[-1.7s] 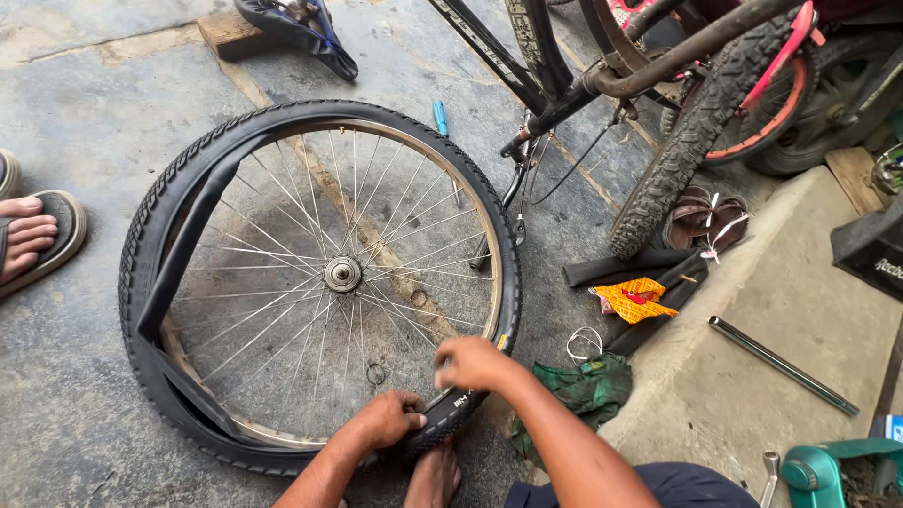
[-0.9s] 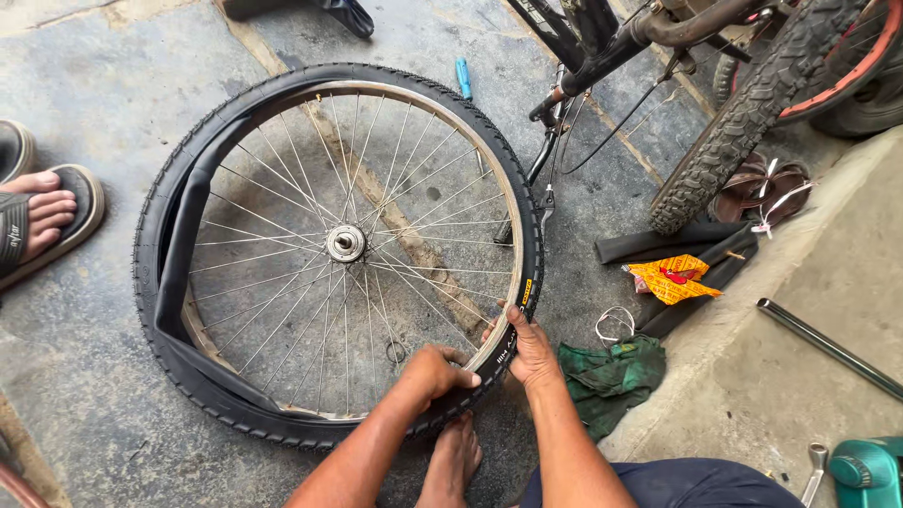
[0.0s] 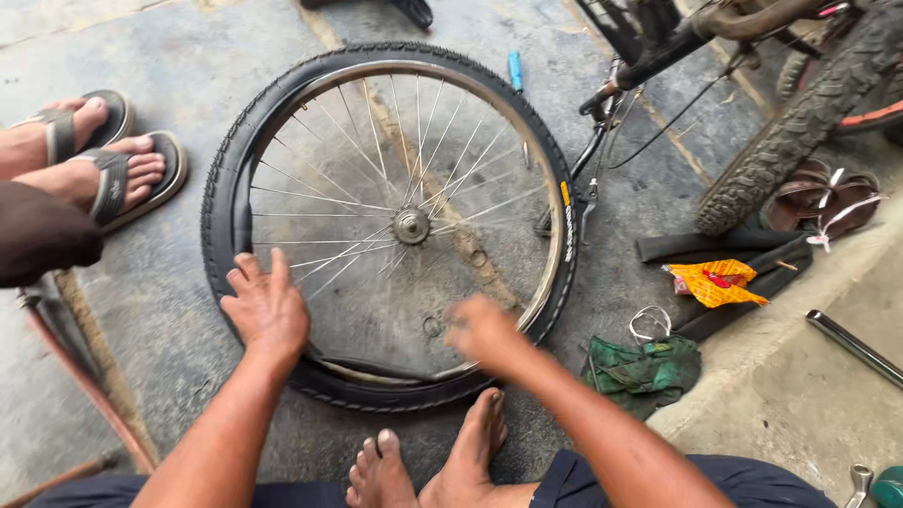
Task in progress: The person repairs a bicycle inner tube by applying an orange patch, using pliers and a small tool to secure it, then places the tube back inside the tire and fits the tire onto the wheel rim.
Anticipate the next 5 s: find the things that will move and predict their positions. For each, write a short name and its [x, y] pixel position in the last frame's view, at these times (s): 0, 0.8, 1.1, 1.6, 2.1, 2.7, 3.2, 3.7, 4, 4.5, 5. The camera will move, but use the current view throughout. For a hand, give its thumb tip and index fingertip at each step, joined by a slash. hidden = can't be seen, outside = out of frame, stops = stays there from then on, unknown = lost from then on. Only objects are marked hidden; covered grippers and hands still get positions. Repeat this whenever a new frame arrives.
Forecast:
spoked bicycle wheel with black tire: [409, 226] [406, 223] [410, 219] [409, 221] [399, 224] [402, 230] [401, 224] [396, 228] [390, 229] [378, 222] [394, 222]
black rubber inner tube: [243, 233] [284, 323] [261, 267] [257, 265] [247, 270] [254, 271] [256, 274] [255, 286] [256, 291] [252, 295] [270, 313]
left hand: [291, 286]/[284, 252] [358, 398]/[356, 376] [354, 392]/[357, 387] [427, 413]/[418, 390] [451, 414]/[434, 384] [478, 384]/[463, 378] [473, 381]/[466, 368] [478, 372]/[476, 361] [481, 376]/[483, 352] [489, 364]/[484, 342] [338, 393]/[351, 345]
right hand: [461, 332]/[458, 315] [426, 415]/[427, 372] [426, 409]/[428, 385] [488, 376]/[473, 343] [507, 352]/[492, 335] [503, 362]/[495, 352] [517, 343]/[515, 336] [531, 286]/[557, 290] [538, 298]/[541, 290] [527, 291]/[538, 285] [418, 384]/[437, 345]

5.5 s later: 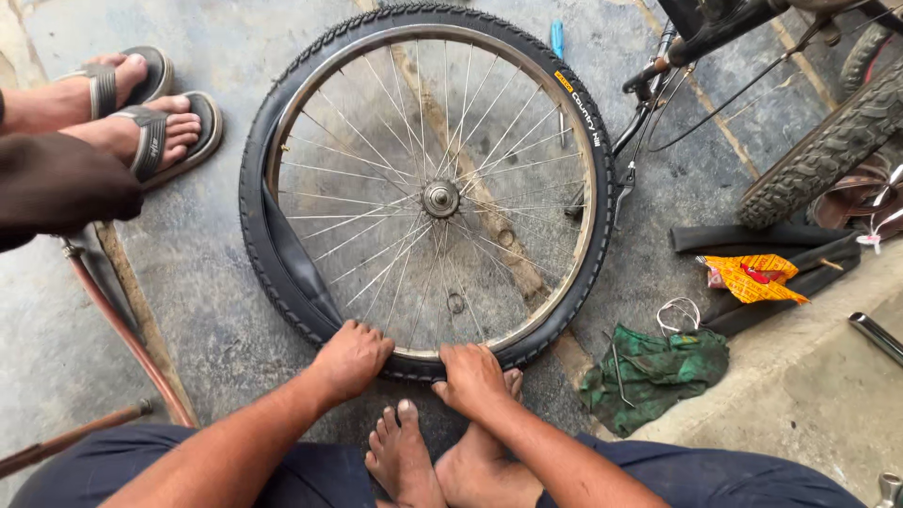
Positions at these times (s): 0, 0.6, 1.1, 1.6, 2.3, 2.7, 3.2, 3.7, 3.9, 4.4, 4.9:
black rubber inner tube: [303, 272] [324, 290] [328, 302] [355, 319] [392, 334] [396, 332] [404, 343] hidden hidden hidden hidden
left hand: [376, 362]/[378, 353] [462, 385]/[452, 367] [500, 364]/[484, 350] [512, 353]/[496, 341] [352, 326]/[358, 295] [349, 321]/[367, 309] [342, 369]/[361, 323] [350, 348]/[365, 334] [358, 353]/[368, 347] [372, 360]/[381, 351] [414, 370]/[409, 365]
right hand: [436, 390]/[445, 364] [494, 384]/[490, 365] [569, 292]/[592, 303] [580, 288]/[559, 301] [460, 338]/[466, 309] [455, 341]/[456, 331] [438, 396]/[446, 347] [447, 385]/[452, 360] [454, 384]/[451, 369] stops

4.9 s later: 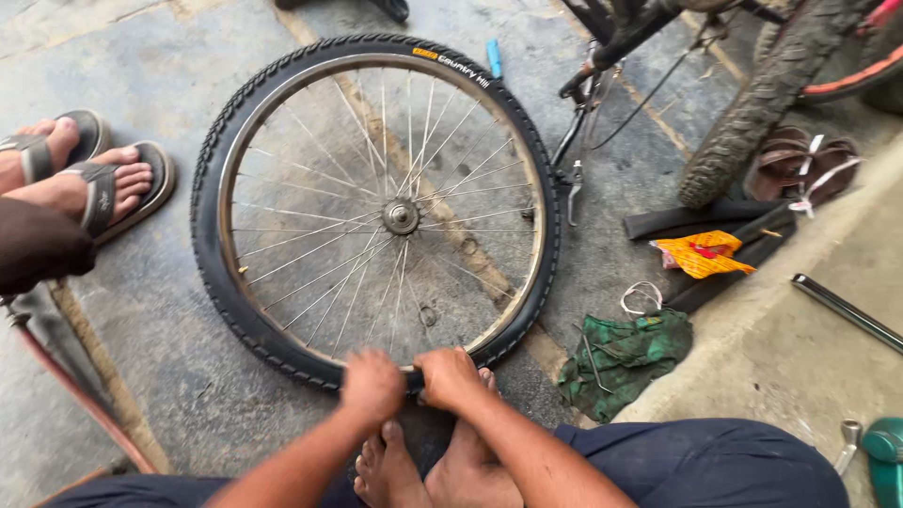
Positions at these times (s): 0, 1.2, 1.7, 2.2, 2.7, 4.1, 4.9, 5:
metal tire lever: [591, 361] hidden hidden hidden [487, 375] [464, 350] [488, 371] [497, 361]
left hand: [390, 382]/[385, 378] [436, 372]/[436, 369] [442, 361]/[446, 359] [457, 349]/[459, 350] [459, 349]/[462, 350] [443, 352]/[445, 354] [450, 351]/[448, 350] [459, 350]/[459, 346]
right hand: [425, 395]/[425, 376] [608, 303]/[616, 295] [524, 304]/[518, 290] [491, 356]/[496, 354] [484, 398]/[485, 400] [492, 352]/[501, 351] [494, 384]/[493, 396] [496, 376]/[499, 385]

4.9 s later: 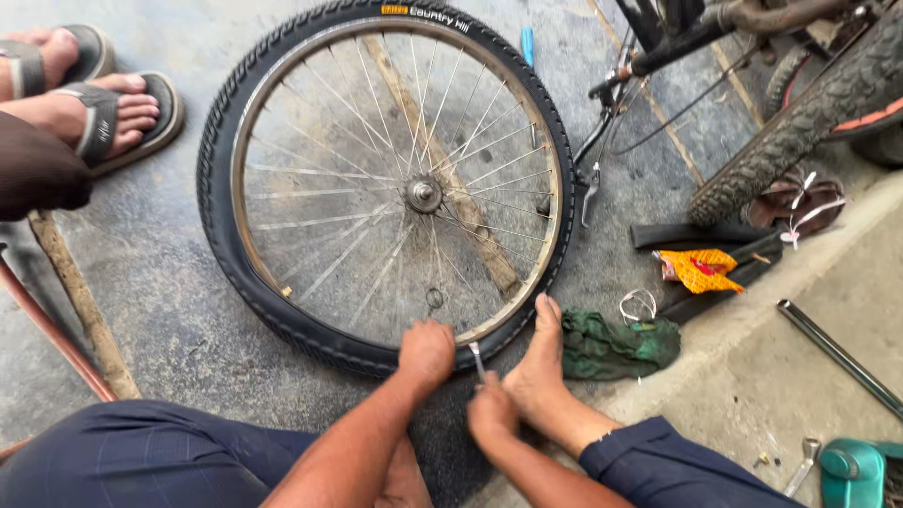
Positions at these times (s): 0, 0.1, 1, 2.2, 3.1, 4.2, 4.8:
metal tire lever: [478, 363] [489, 354] [490, 330] [497, 344] [498, 325] [484, 359] [498, 346]
left hand: [445, 338]/[443, 337] [455, 338]/[455, 334] [447, 344]/[446, 339] [459, 339]/[465, 335] [450, 342]/[443, 338] [454, 345]/[445, 337] [466, 343]/[470, 333]
right hand: [482, 376]/[478, 388] [485, 369]/[486, 378] [503, 332]/[500, 314] [488, 369]/[485, 371] [514, 328]/[515, 321] [489, 383]/[496, 379] [490, 367]/[489, 373]

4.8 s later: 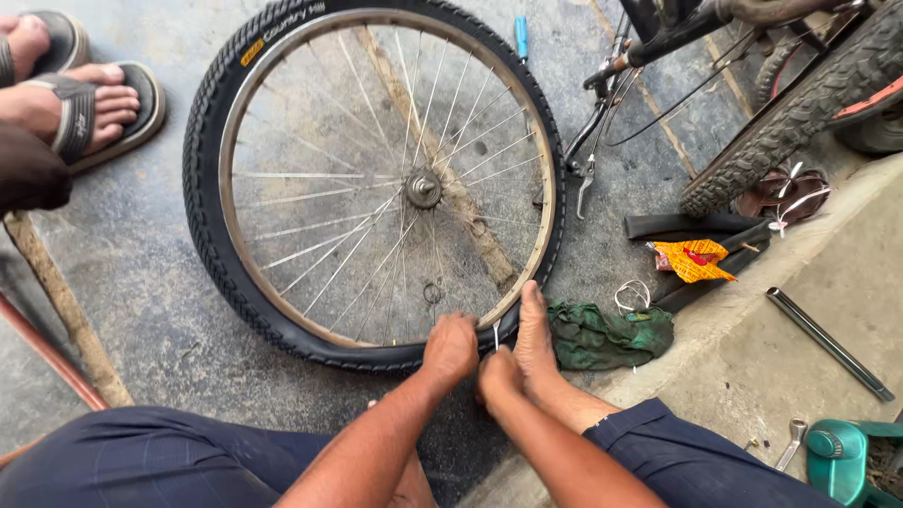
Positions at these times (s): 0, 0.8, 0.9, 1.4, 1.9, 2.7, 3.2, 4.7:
metal tire lever: [497, 339] [483, 347] [454, 389] [478, 327] [479, 333] [481, 344] [485, 345] [473, 369]
left hand: [466, 337]/[469, 327] [455, 351]/[451, 333] [450, 345]/[446, 332] [450, 340]/[447, 337] [452, 345]/[447, 343] [461, 347]/[455, 340] [459, 347]/[454, 341] [223, 210]/[173, 230]
right hand: [489, 359]/[488, 365] [470, 372]/[459, 382] [458, 400]/[453, 401] [501, 319]/[503, 320] [480, 339]/[491, 337] [491, 370]/[499, 339] [497, 368]/[500, 335] [456, 386]/[454, 387]

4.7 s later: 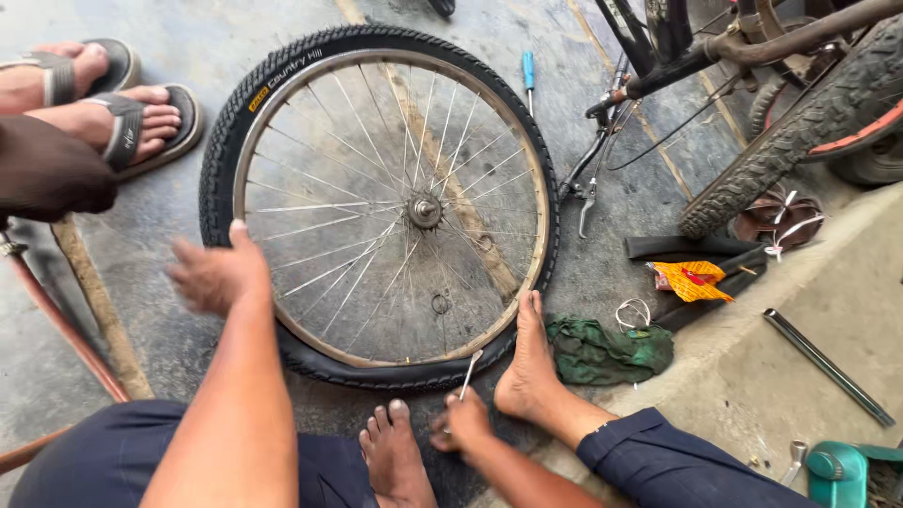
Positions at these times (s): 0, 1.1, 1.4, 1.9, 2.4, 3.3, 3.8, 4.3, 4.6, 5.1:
spoked bicycle wheel with black tire: [422, 212] [426, 198] stops
metal tire lever: [467, 378] [450, 377] [468, 331] [460, 328] [449, 355] [432, 400] [420, 335] [408, 350] [414, 359] [409, 381]
left hand: [235, 220]/[187, 238] [243, 229]/[236, 260] [244, 227]/[236, 257] [243, 229]/[226, 255] [244, 231]/[230, 258] [246, 230]/[242, 260] [241, 227]/[228, 254] stops
right hand: [450, 394]/[449, 396] [466, 392]/[464, 388] [487, 325]/[481, 324] [475, 323]/[481, 326] [470, 360]/[477, 338] [428, 396]/[422, 402] [440, 334]/[442, 333] [421, 359]/[429, 354] [425, 384]/[433, 372] [410, 407]/[410, 409]

